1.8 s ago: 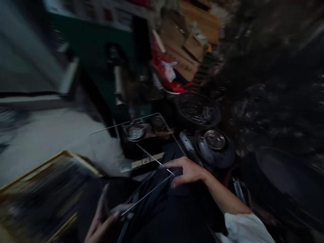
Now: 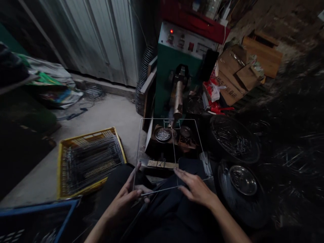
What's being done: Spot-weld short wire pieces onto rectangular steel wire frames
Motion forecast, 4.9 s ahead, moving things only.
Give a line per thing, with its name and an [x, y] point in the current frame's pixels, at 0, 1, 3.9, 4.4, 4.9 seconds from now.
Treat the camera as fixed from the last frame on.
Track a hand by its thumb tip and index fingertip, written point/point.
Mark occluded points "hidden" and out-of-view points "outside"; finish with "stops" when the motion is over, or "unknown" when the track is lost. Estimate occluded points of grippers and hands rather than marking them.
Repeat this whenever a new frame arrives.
rectangular steel wire frame: [170, 155] [167, 114] hidden [165, 149] [158, 147]
straight steel wire rod: [175, 154] [170, 115] hidden hidden hidden
left hand: [143, 188]/[138, 167] [147, 132]/[144, 118] unknown
right hand: [182, 189]/[174, 170] [177, 132]/[179, 126] [228, 158]/[226, 158] [202, 160]/[202, 162] [175, 135]/[176, 139]

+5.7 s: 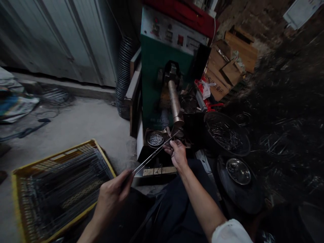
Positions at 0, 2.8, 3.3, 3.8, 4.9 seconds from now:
rectangular steel wire frame: [154, 154] hidden hidden [175, 145] [174, 135]
right hand: [170, 140]/[172, 142] [235, 167]/[237, 170] [208, 179]/[213, 179] [175, 150]/[174, 154] [173, 140]/[173, 143]

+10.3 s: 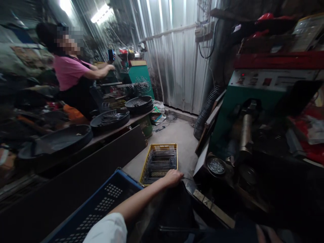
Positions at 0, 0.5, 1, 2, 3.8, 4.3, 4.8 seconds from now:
rectangular steel wire frame: hidden [177, 149] [193, 200] [223, 213] hidden hidden [219, 217]
left hand: [183, 181]/[181, 180] [152, 156]/[154, 157] [148, 186]/[154, 187] outside/[194, 207] unknown

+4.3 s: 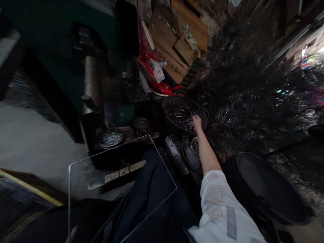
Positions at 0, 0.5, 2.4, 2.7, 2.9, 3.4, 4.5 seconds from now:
rectangular steel wire frame: hidden [116, 195] [129, 194] [124, 192] [126, 187] [127, 183] [131, 174]
small U-shaped wire piece: hidden [172, 174] [122, 152] [121, 149] [120, 146] [121, 142] [120, 138]
right hand: [193, 117]/[191, 117] [177, 164]/[177, 161] [122, 142]/[128, 143] [119, 138]/[126, 140] [120, 136]/[127, 137] [121, 131]/[129, 133] [120, 126]/[126, 130]

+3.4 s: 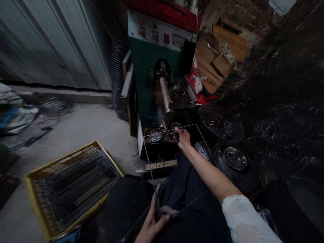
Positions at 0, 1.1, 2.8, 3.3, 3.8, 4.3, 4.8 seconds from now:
rectangular steel wire frame: [178, 166] [179, 161] hidden hidden [170, 167] [168, 165] [164, 158]
small U-shaped wire piece: [174, 136] [173, 132] hidden hidden [166, 137] [165, 136] [161, 133]
right hand: [175, 127]/[179, 129] [175, 123]/[177, 127] [201, 123]/[200, 123] [224, 163]/[226, 160] unknown

